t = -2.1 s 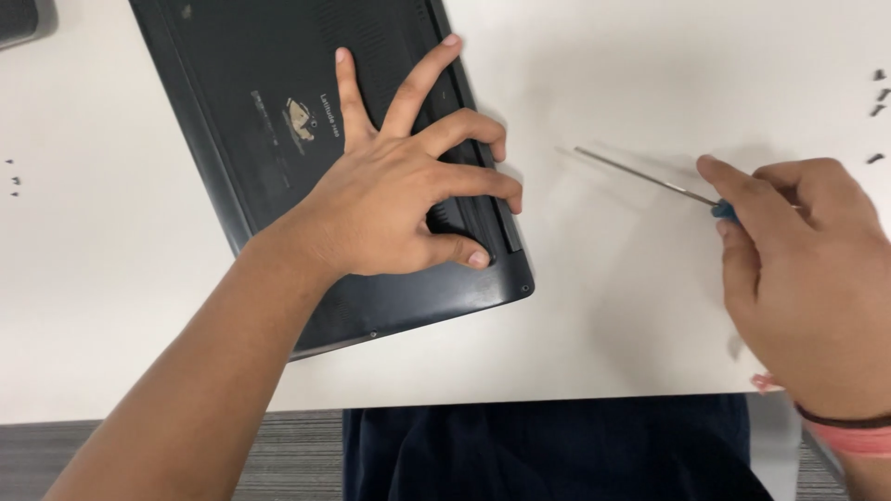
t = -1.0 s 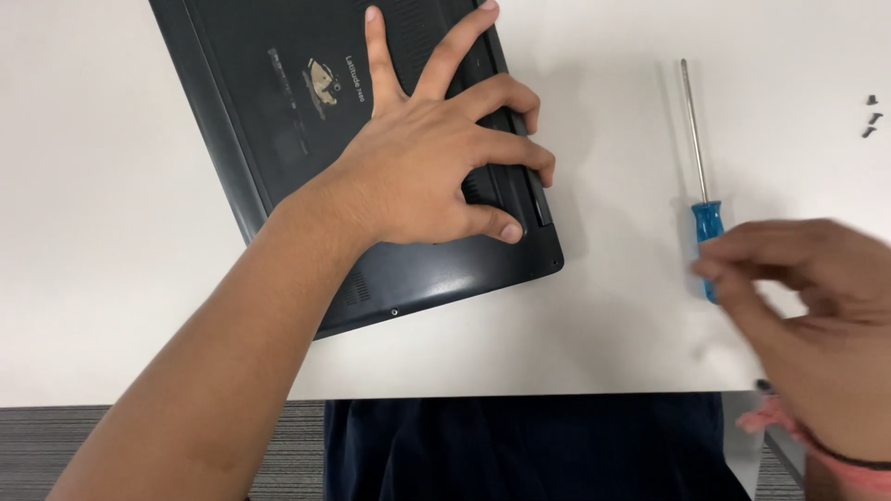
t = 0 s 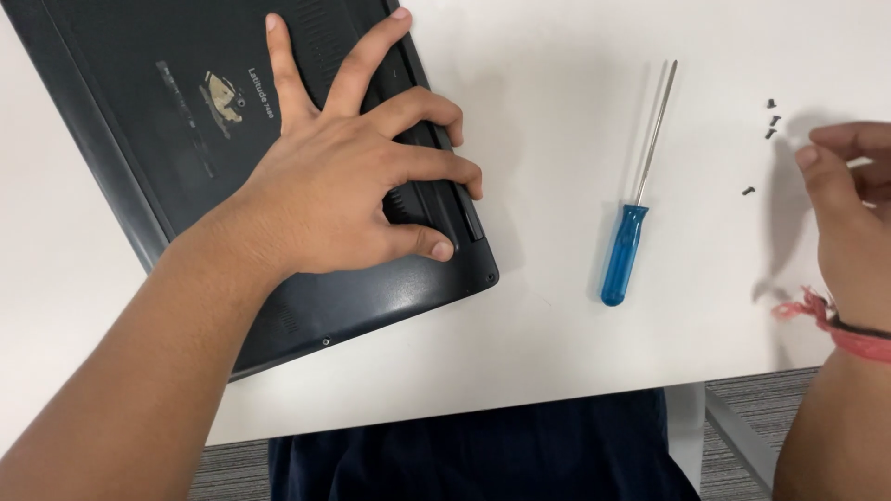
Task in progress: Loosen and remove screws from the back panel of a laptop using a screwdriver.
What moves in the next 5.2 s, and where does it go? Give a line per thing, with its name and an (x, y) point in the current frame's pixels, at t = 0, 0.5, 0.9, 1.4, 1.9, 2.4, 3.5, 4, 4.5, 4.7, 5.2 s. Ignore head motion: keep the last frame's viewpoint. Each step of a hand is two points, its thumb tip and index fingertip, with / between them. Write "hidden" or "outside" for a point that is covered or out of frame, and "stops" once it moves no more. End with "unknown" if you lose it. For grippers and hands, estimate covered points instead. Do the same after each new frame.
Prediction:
small black screw: (771, 103) (658, 177) (579, 228) (493, 283) (494, 282) (495, 281) (505, 253) (506, 252) (506, 256) (498, 258) (503, 265)
left hand: (452, 262)/(465, 202) (453, 262)/(467, 203) (453, 266)/(466, 204) (459, 266)/(467, 198) (459, 264)/(470, 191) (462, 257)/(470, 186) (463, 240)/(468, 171) (467, 236)/(468, 169) (469, 232)/(471, 169) (468, 227)/(471, 169) (469, 230)/(471, 162)
right hand: (811, 158)/(815, 157) (749, 200)/(741, 213) (500, 283)/(498, 267) (498, 287)/(496, 264) (497, 285)/(495, 268) (505, 282)/(508, 270) (509, 260)/(514, 242) (506, 262)/(516, 246) (509, 260)/(517, 251) (500, 262)/(502, 251) (510, 260)/(512, 258)

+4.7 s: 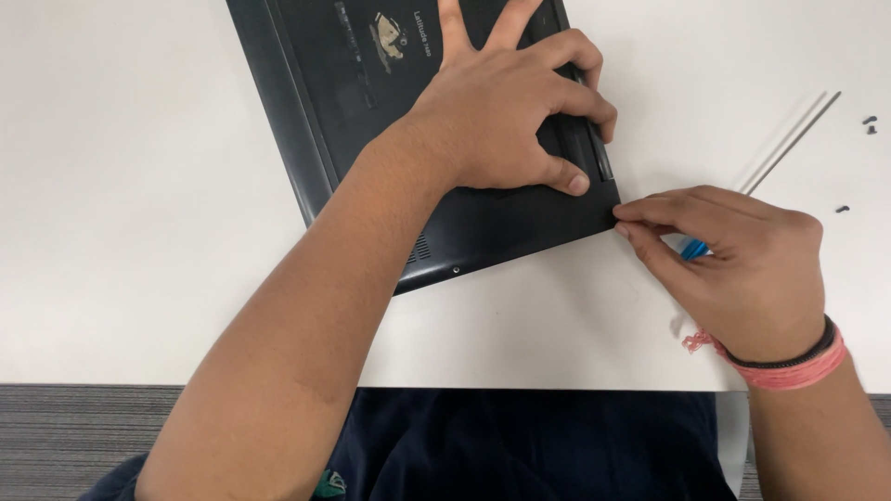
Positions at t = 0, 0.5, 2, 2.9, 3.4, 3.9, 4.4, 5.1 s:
small black screw: (615, 220) (620, 226) (634, 189) (707, 82) (698, 114) (690, 144) (649, 178) hidden
left hand: (587, 192)/(601, 142) (585, 196)/(599, 138) (603, 182)/(614, 128) (618, 179)/(626, 121) (625, 187)/(632, 134) (616, 177)/(624, 123) (613, 160)/(620, 107) (629, 153)/(636, 96)
right hand: (621, 221)/(627, 209) (629, 221)/(636, 217) (643, 195)/(642, 187) (734, 229)/(755, 210) (760, 42)/(756, 19) (698, 145)/(701, 126) (659, 183)/(670, 163) (671, 176)/(685, 146)

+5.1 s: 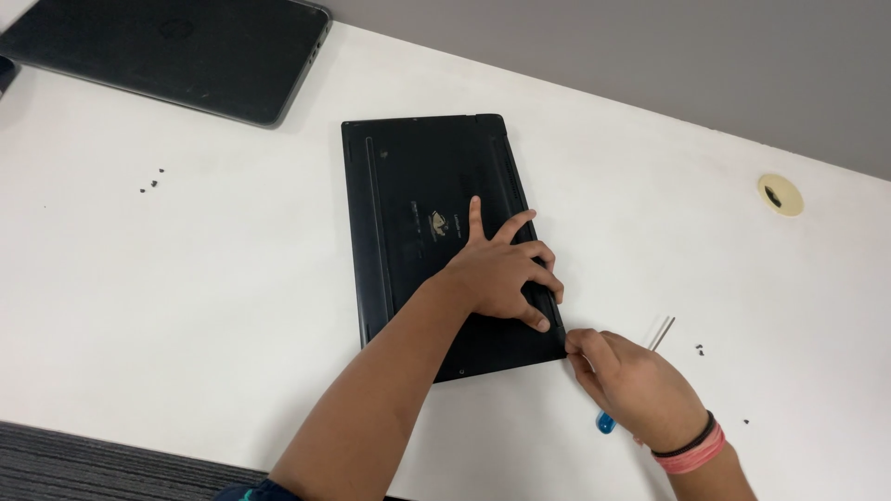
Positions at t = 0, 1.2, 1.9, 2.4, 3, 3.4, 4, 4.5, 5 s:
left hand: (548, 336)/(555, 304) (554, 326)/(560, 296) (556, 326)/(563, 295) stops
right hand: (572, 357)/(579, 340) (581, 345)/(578, 334) (582, 344)/(580, 338) (582, 348)/(582, 338) (583, 350)/(588, 342) (589, 347)/(598, 336) (589, 348)/(593, 341) (586, 343)/(592, 340) (580, 348)/(584, 340)

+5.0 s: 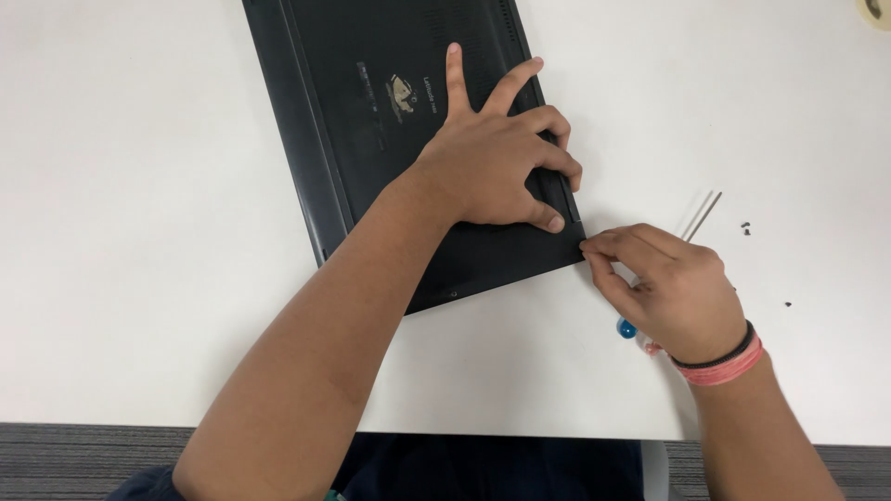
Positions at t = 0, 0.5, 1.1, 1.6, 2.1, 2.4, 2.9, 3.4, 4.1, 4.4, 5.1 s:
blue-handled screwdriver: (672, 264) (672, 264) (672, 264) (672, 264) (672, 264) (672, 264) (672, 264) (672, 264) (672, 264) (672, 264) (734, 308)
small black screw: (587, 250) (586, 250) (587, 249) hidden hidden hidden (588, 262) (590, 261) (596, 261) stops
right hand: (586, 261)/(591, 251) (593, 255)/(596, 247) (594, 252)/(596, 242) (594, 258)/(593, 250) (592, 262)/(599, 266) (594, 262)/(597, 257) (595, 263)/(599, 254) (608, 273)/(611, 260) (597, 274)/(603, 261) (637, 274)/(661, 255) (751, 357)/(747, 319)

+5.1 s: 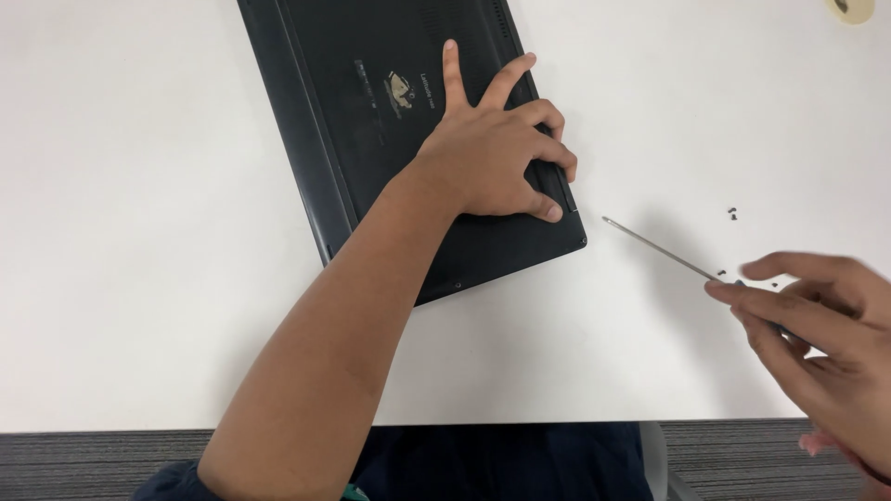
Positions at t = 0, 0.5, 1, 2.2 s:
blue-handled screwdriver: (717, 280) (722, 273) (713, 274) (691, 248)
left hand: (560, 224)/(571, 180) (568, 223)/(575, 182) (566, 222)/(573, 180) (583, 225)/(593, 183)
right hand: (736, 325)/(730, 289) (737, 303)/(757, 291) (734, 300)/(743, 286) (723, 283)/(701, 249)

